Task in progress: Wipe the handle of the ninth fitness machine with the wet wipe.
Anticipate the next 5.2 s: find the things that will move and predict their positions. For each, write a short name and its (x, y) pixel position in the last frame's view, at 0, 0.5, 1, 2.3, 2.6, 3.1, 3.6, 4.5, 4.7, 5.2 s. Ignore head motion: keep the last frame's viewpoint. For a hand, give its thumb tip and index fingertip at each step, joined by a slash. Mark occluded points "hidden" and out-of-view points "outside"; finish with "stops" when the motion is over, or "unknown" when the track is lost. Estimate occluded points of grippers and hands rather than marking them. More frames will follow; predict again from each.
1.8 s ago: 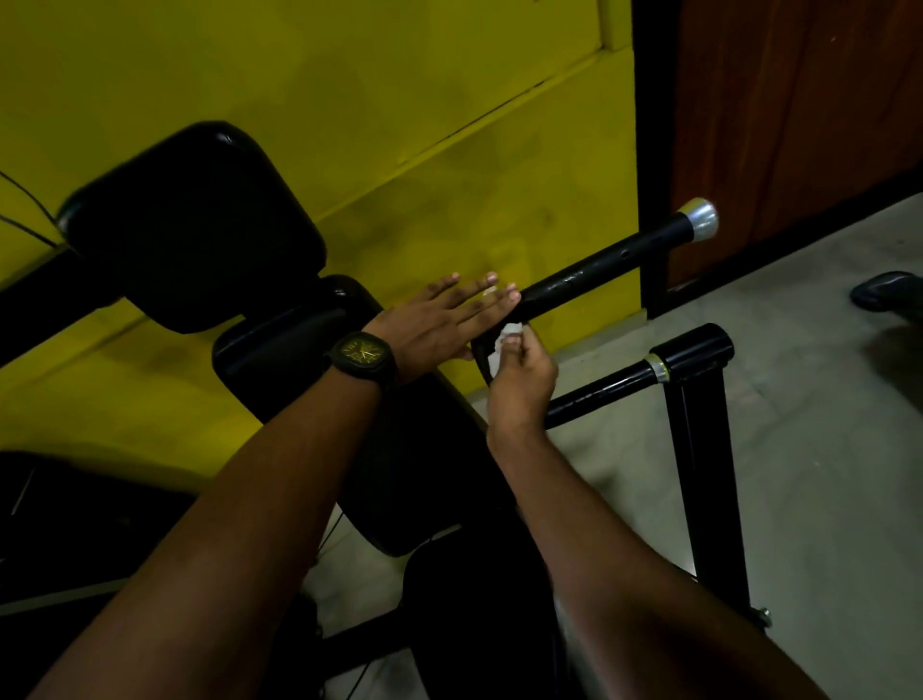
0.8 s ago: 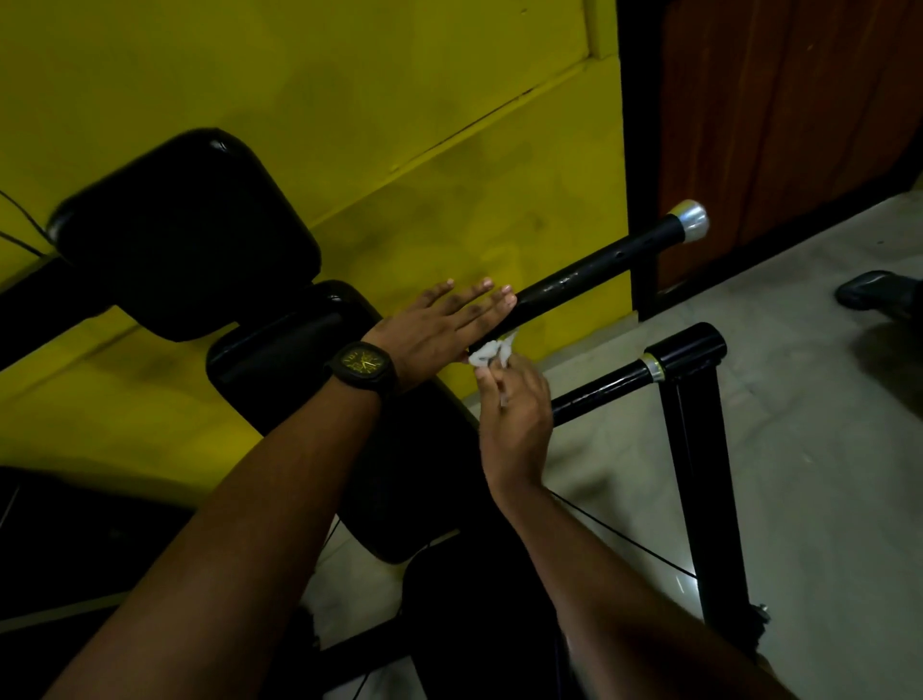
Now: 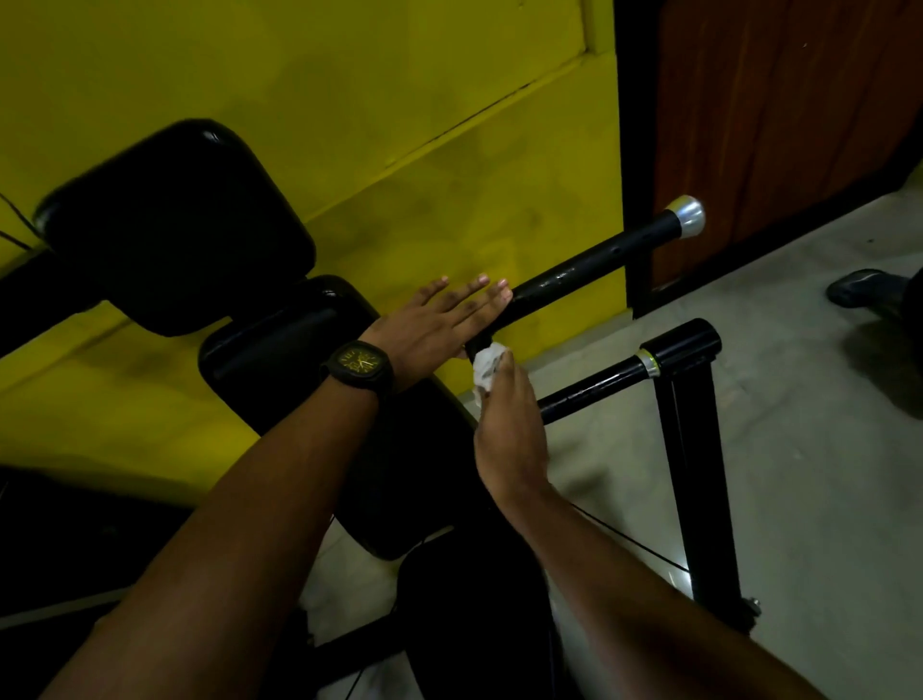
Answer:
white wet wipe: (489, 364) (505, 373) (490, 363) (482, 384) (485, 377) (512, 402) (515, 375) (508, 362) (519, 379) (504, 375)
right hand: (487, 387)/(505, 353) (518, 408)/(538, 349) (491, 380)/(502, 349) (492, 395)/(510, 359) (489, 391)/(501, 360) (517, 424)/(534, 377) (519, 396)/(531, 360) (516, 415)/(520, 354) (504, 437)/(509, 377) (512, 426)/(501, 381)

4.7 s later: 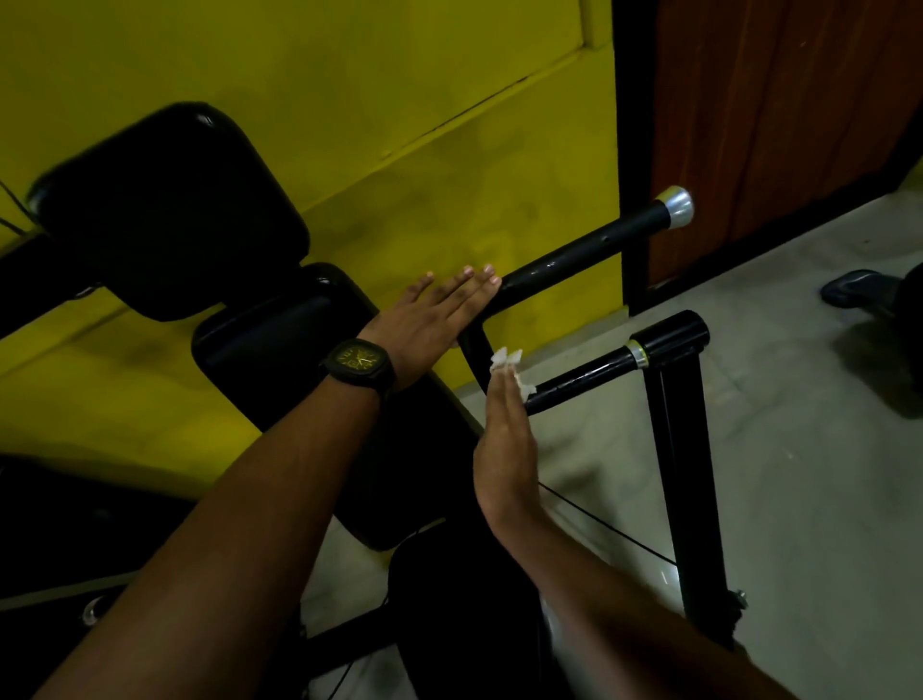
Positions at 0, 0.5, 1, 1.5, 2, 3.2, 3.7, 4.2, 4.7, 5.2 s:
white wet wipe: (509, 367) (495, 363) (486, 369) (497, 359) (509, 348) (511, 376) (486, 565) hidden hidden hidden
left hand: (452, 331)/(488, 271) (456, 334)/(489, 272) (450, 328)/(488, 271) (447, 326)/(490, 269) (451, 325)/(489, 272) (502, 343)/(519, 351) (505, 593)/(489, 550) unknown
right hand: (494, 424)/(499, 364) (501, 413)/(492, 368) (488, 420)/(468, 383) (509, 374)/(498, 346) (494, 405)/(499, 347) (523, 368)/(486, 355) (525, 628)/(495, 478) unknown

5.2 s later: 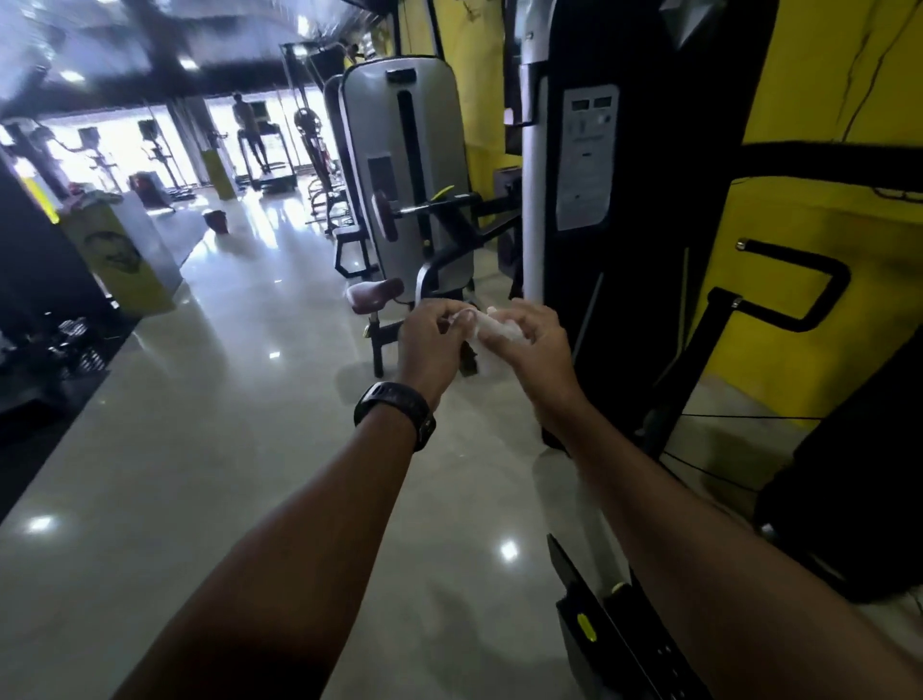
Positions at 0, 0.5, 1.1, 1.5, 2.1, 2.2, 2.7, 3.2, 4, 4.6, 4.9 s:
white wet wipe: (495, 328) (582, 270) (688, 274) (758, 279) (757, 299) (758, 299) (763, 299) (767, 300) (745, 311) (781, 313) (781, 306)
left hand: (464, 314)/(475, 313) (577, 241)/(584, 245) (691, 252)/(694, 260) (749, 267)/(760, 264) (736, 283)/(782, 248) (737, 281)/(783, 245) (744, 283)/(786, 245) (754, 285)/(795, 247) stops
right hand: (484, 329)/(489, 318) (566, 264)/(582, 257) (684, 263)/(690, 265) (760, 284)/(766, 275) (732, 313)/(752, 306) (736, 310)/(756, 304) (751, 295)/(767, 301) (740, 316)/(758, 303) (752, 318)/(753, 309) (753, 319)/(772, 304) (754, 312)/(771, 303)

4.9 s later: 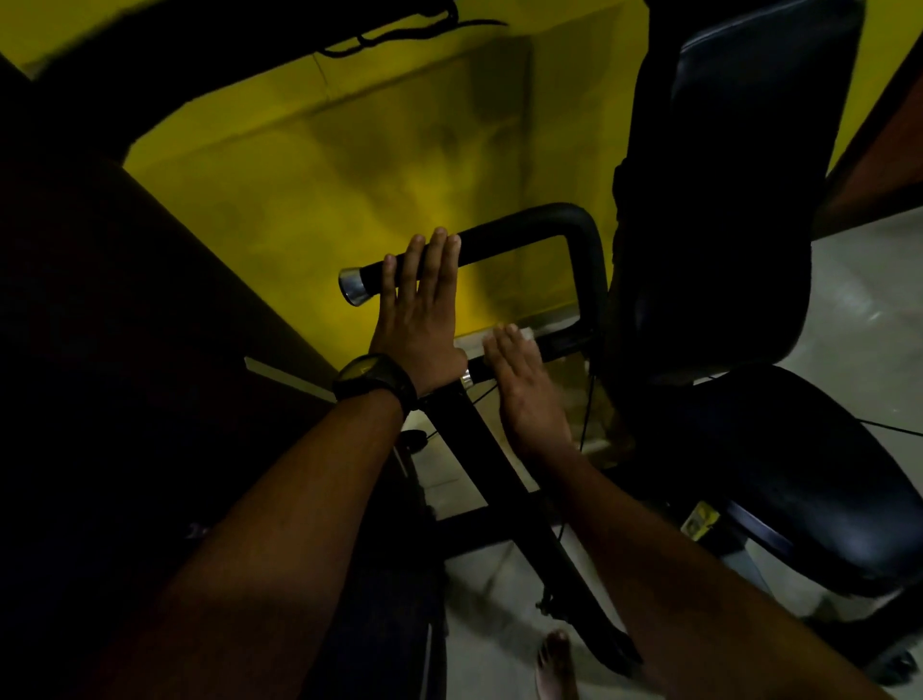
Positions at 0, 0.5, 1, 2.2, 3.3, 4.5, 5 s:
white wet wipe: (526, 335) hidden hidden (528, 370) hidden (583, 351) (588, 346)
right hand: (515, 382)/(500, 338) (505, 364)/(502, 337) (508, 367)/(510, 357) (533, 375)/(522, 358) (543, 371)/(536, 313) (586, 343)/(594, 349) (584, 337)/(574, 336)

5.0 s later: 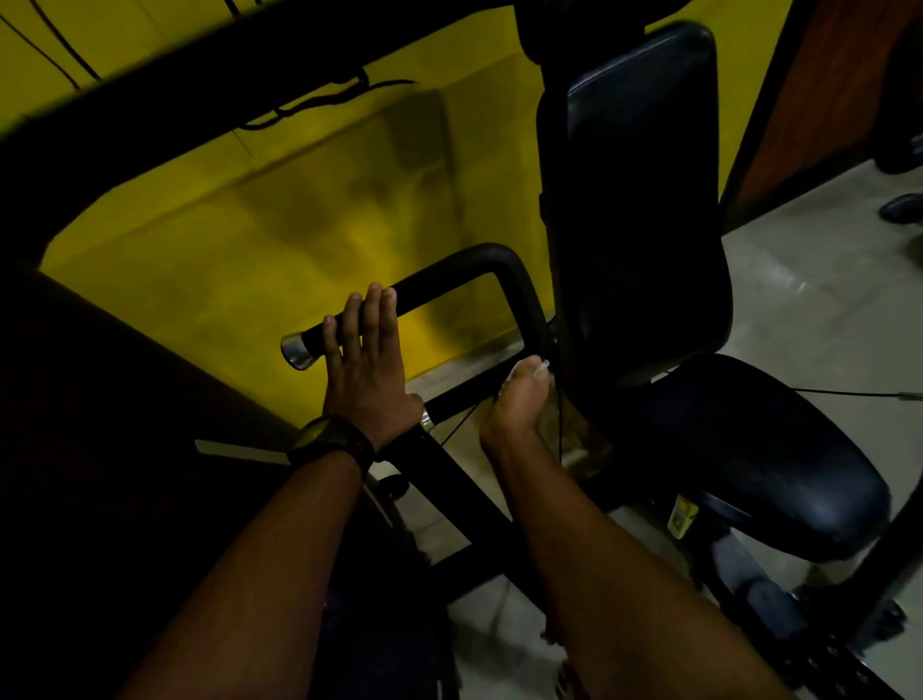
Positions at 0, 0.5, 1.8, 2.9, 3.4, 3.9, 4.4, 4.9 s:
white wet wipe: (537, 369) (527, 367) (530, 317) (522, 294) (515, 267) (503, 269) (505, 289) (529, 305)
left hand: (402, 405)/(386, 295) (407, 406)/(386, 295) (417, 401)/(387, 295) stops
right hand: (531, 362)/(522, 362) (521, 379)/(549, 355) (519, 332)/(542, 298) (526, 318)/(534, 278) (527, 250)/(506, 264) (495, 289)/(527, 246) (526, 253)/(507, 269) (531, 338)/(538, 294)

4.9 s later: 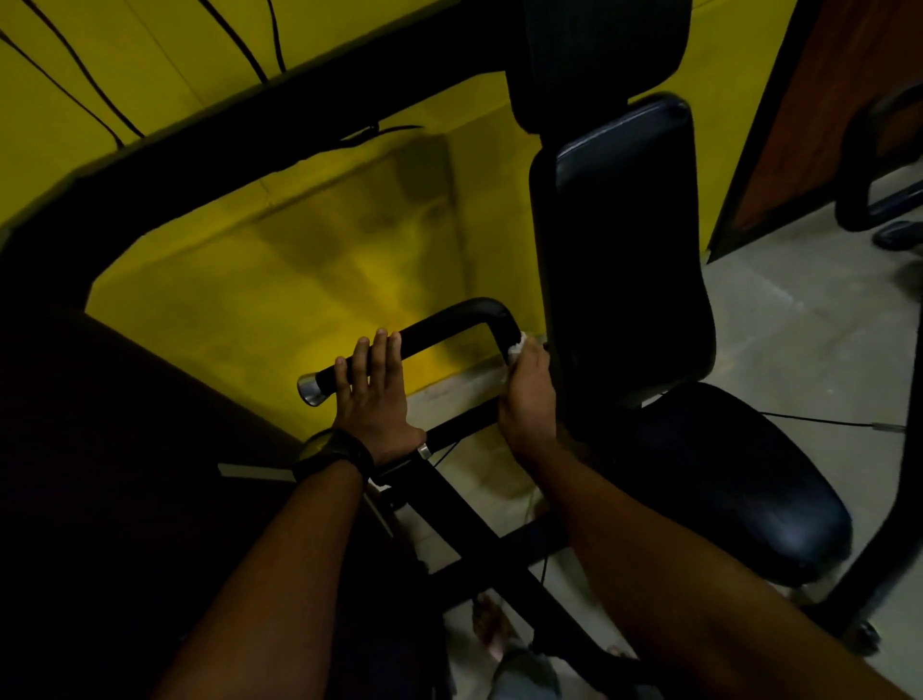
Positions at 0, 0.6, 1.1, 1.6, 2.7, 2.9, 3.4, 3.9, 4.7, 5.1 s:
white wet wipe: (519, 348) (535, 363) (517, 378) (484, 281) (451, 286) (445, 287) (432, 297) (417, 310) hidden hidden
left hand: (422, 435)/(391, 332) (418, 437)/(398, 336) (417, 435)/(392, 334) (422, 432)/(389, 333) (406, 423)/(391, 333) (410, 422)/(390, 332) (406, 421)/(390, 333) (391, 412)/(355, 334) (374, 426)/(338, 344) (374, 419)/(338, 343)
right hand: (520, 378)/(527, 338) (539, 363)/(529, 357) (496, 390)/(528, 356) (505, 341)/(493, 280) (431, 322)/(444, 301) (453, 334)/(446, 299) (456, 349)/(433, 305) (451, 375)/(419, 325) (426, 341)/(394, 327) (412, 351)/(408, 328)

